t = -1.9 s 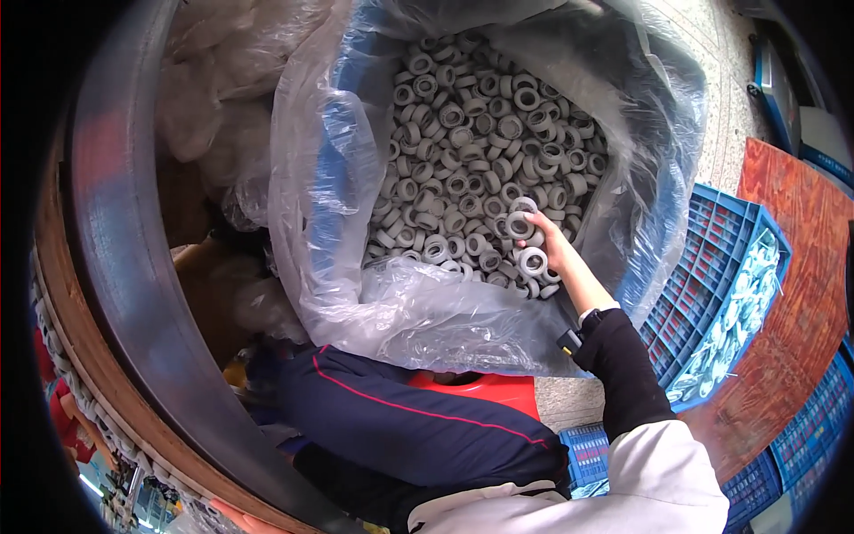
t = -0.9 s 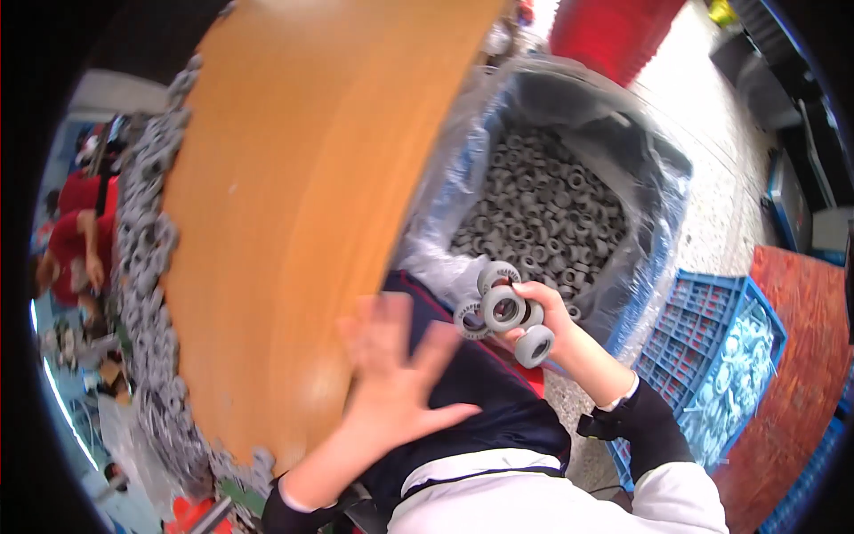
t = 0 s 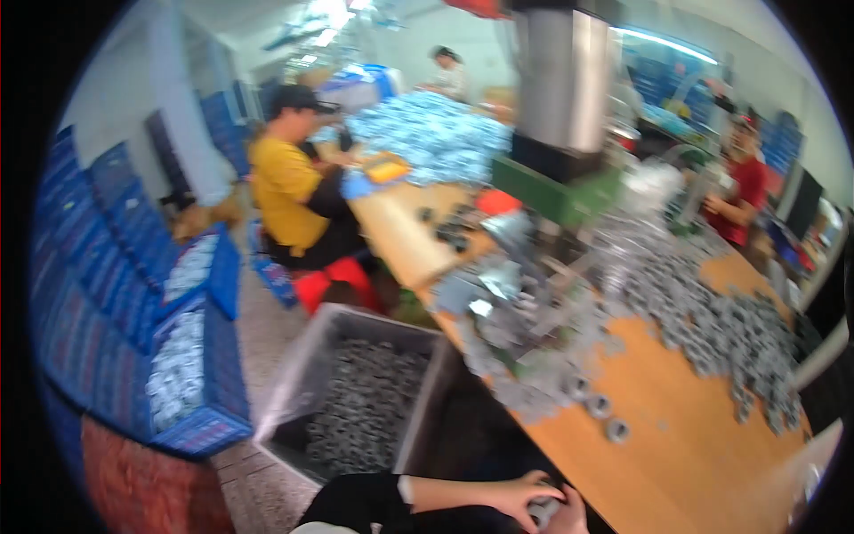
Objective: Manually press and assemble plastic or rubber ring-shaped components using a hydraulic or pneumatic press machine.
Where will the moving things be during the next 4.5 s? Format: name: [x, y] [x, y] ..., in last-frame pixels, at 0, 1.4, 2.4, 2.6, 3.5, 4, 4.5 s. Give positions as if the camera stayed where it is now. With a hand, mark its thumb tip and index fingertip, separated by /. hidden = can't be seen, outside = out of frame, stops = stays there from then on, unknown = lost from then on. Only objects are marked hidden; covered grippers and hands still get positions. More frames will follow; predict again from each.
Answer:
left hand: outside/[560, 504] [460, 467]/[475, 451] unknown
right hand: [569, 488]/[543, 489] outside/[610, 531] outside outside outside outside outside

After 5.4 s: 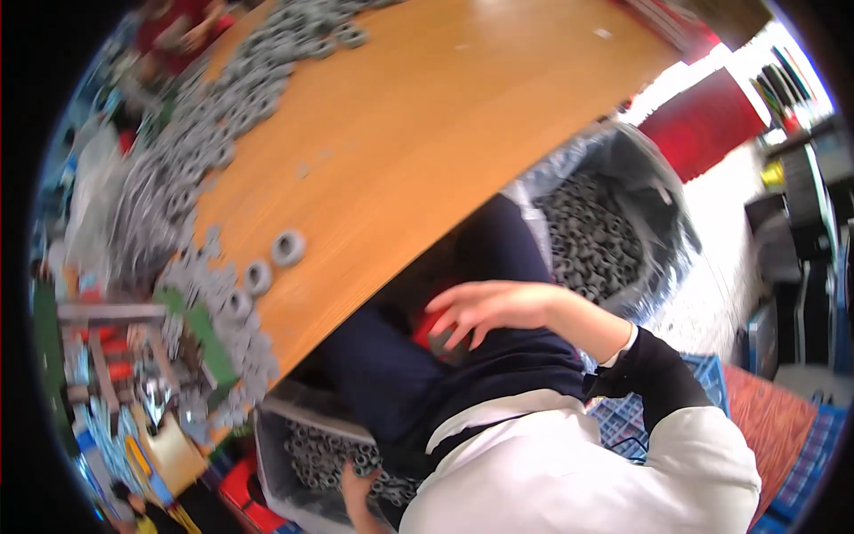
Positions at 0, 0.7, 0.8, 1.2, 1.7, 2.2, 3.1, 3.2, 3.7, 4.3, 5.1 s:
handful of grey plastic rings: hidden hidden hidden [573, 274] [564, 289] [549, 291] [569, 283] [576, 271] [588, 265] [406, 338] [326, 479]
grey plastic ring with closed centre: hidden hidden hidden hidden hidden hidden hidden hidden hidden [452, 354] [345, 473]
left hand: [379, 472]/[349, 458] [461, 265]/[489, 173] [459, 267]/[484, 173] [402, 301]/[447, 202] unknown
right hand: [463, 314]/[435, 310] [567, 264]/[580, 258] [566, 264]/[580, 256] [578, 273]/[579, 271] [566, 288]/[566, 284] [550, 290]/[553, 280] [572, 286]/[574, 280] [574, 274]/[573, 265] [593, 276]/[565, 251] [425, 330]/[413, 327] [347, 458]/[342, 458]

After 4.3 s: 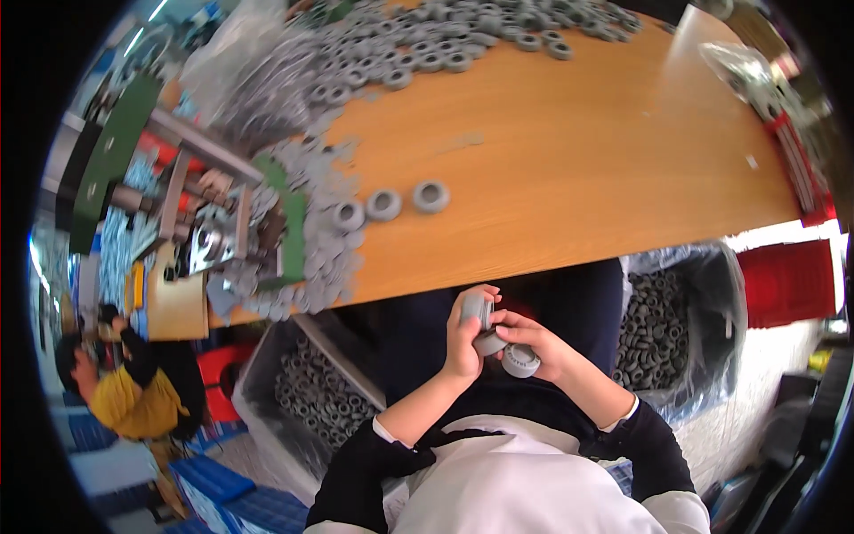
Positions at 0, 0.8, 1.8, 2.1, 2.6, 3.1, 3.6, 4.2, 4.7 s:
handful of grey plastic rings: [483, 327] [318, 410] [343, 439] [361, 442] hidden hidden hidden hidden hidden
grey plastic ring with closed centre: [520, 360] [362, 415] [365, 405] [354, 400] [328, 389] [502, 178] [509, 185] stops
grey plastic ring with closed centre: hidden hidden [337, 425] [352, 427] [321, 393] [411, 135] [443, 132] stops
left hand: [472, 317]/[490, 300] [305, 408]/[330, 399] [322, 444]/[341, 434] [331, 457]/[351, 433] [327, 403]/[318, 385] [419, 166]/[411, 137] [558, 213]/[571, 166] [668, 238]/[711, 217] [655, 246]/[700, 210]
right hand: [503, 329]/[489, 321] [361, 403]/[354, 400] [355, 395]/[350, 395] [335, 426]/[315, 417] [351, 394]/[336, 377] [501, 197]/[515, 176] [664, 322]/[667, 320] [638, 310]/[648, 307] [625, 307]/[635, 310]

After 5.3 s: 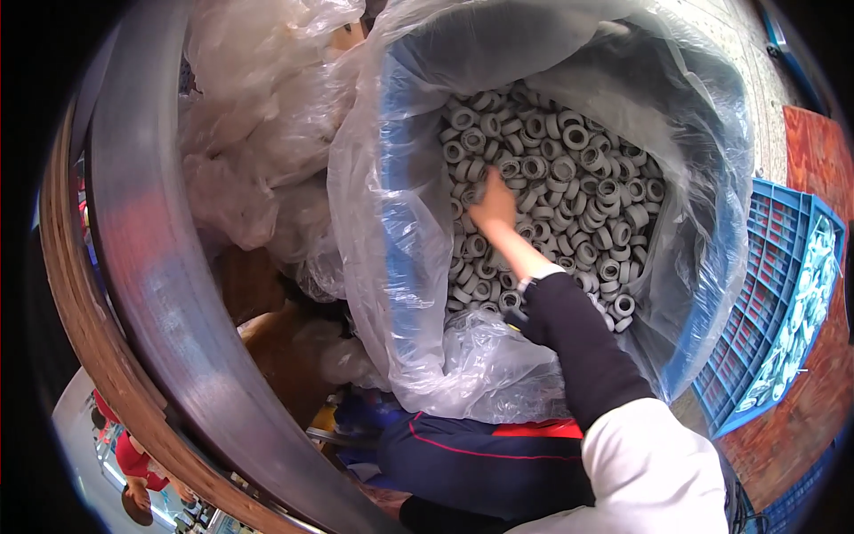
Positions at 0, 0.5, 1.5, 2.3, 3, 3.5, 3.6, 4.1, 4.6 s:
handful of grey plastic rings: [476, 196] [497, 192] [534, 186] [535, 189] [502, 504] outside outside hidden hidden
left hand: outside outside outside outside outside outside outside outside outside/[325, 526]
right hand: [479, 203]/[484, 177] [553, 177]/[555, 152] [531, 200]/[535, 177] [534, 202]/[542, 183] [561, 527]/[490, 494] outside outside outside/[430, 531] [616, 232]/[636, 205]

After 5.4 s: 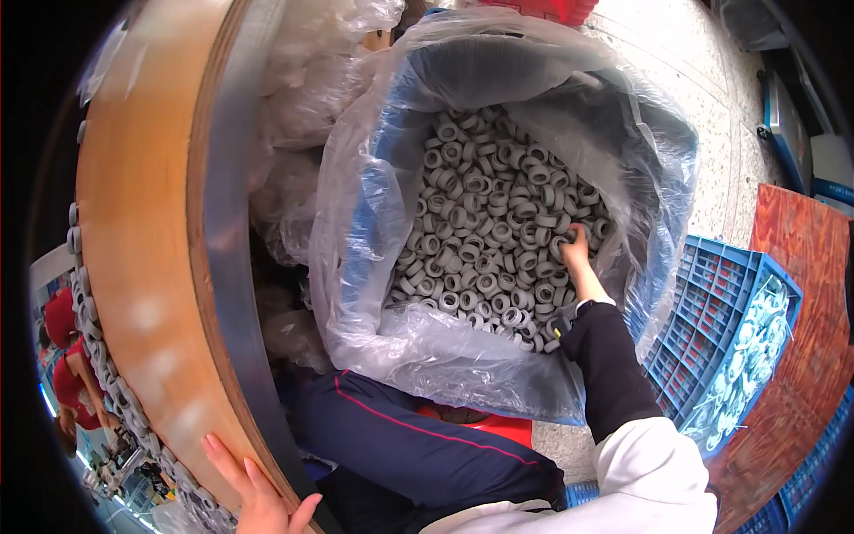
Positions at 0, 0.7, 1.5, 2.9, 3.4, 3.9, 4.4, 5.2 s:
handful of grey plastic rings: [563, 243] [425, 418] [399, 522] hidden hidden hidden hidden hidden
left hand: [315, 497]/[242, 450] [336, 466]/[263, 427] [401, 521]/[386, 517] outside outside/[367, 529] [324, 503]/[263, 459] [325, 527]/[262, 496] [328, 517]/[266, 480]
right hand: [560, 246]/[568, 221] [423, 425]/[407, 381] outside/[383, 518] outside [487, 400]/[492, 379] [543, 314]/[556, 286] [534, 312]/[547, 267] [548, 306]/[555, 284]

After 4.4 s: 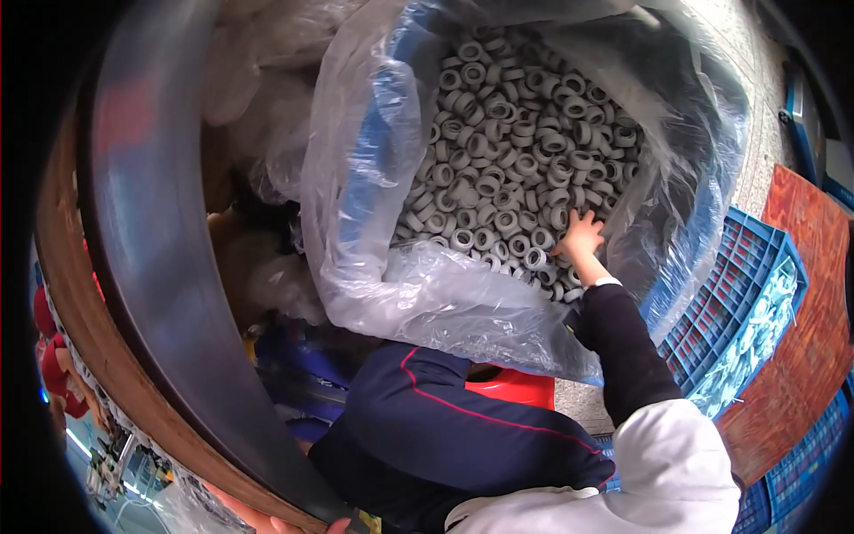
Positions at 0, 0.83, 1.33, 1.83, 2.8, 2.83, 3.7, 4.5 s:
handful of grey plastic rings: hidden [576, 239] [569, 245] [517, 440] [404, 522] [405, 522] [440, 510] outside
left hand: [338, 521]/[265, 514] [341, 512]/[267, 496] [346, 505]/[287, 475] [521, 497]/[493, 502] [435, 519]/[415, 515] [437, 519]/[418, 516] [450, 506]/[437, 509] outside
right hand: [556, 257]/[571, 210] [569, 253]/[579, 230] [563, 257]/[573, 224] [524, 472]/[493, 415] outside/[397, 527] outside/[399, 528] [442, 525]/[442, 507] outside/[368, 510]

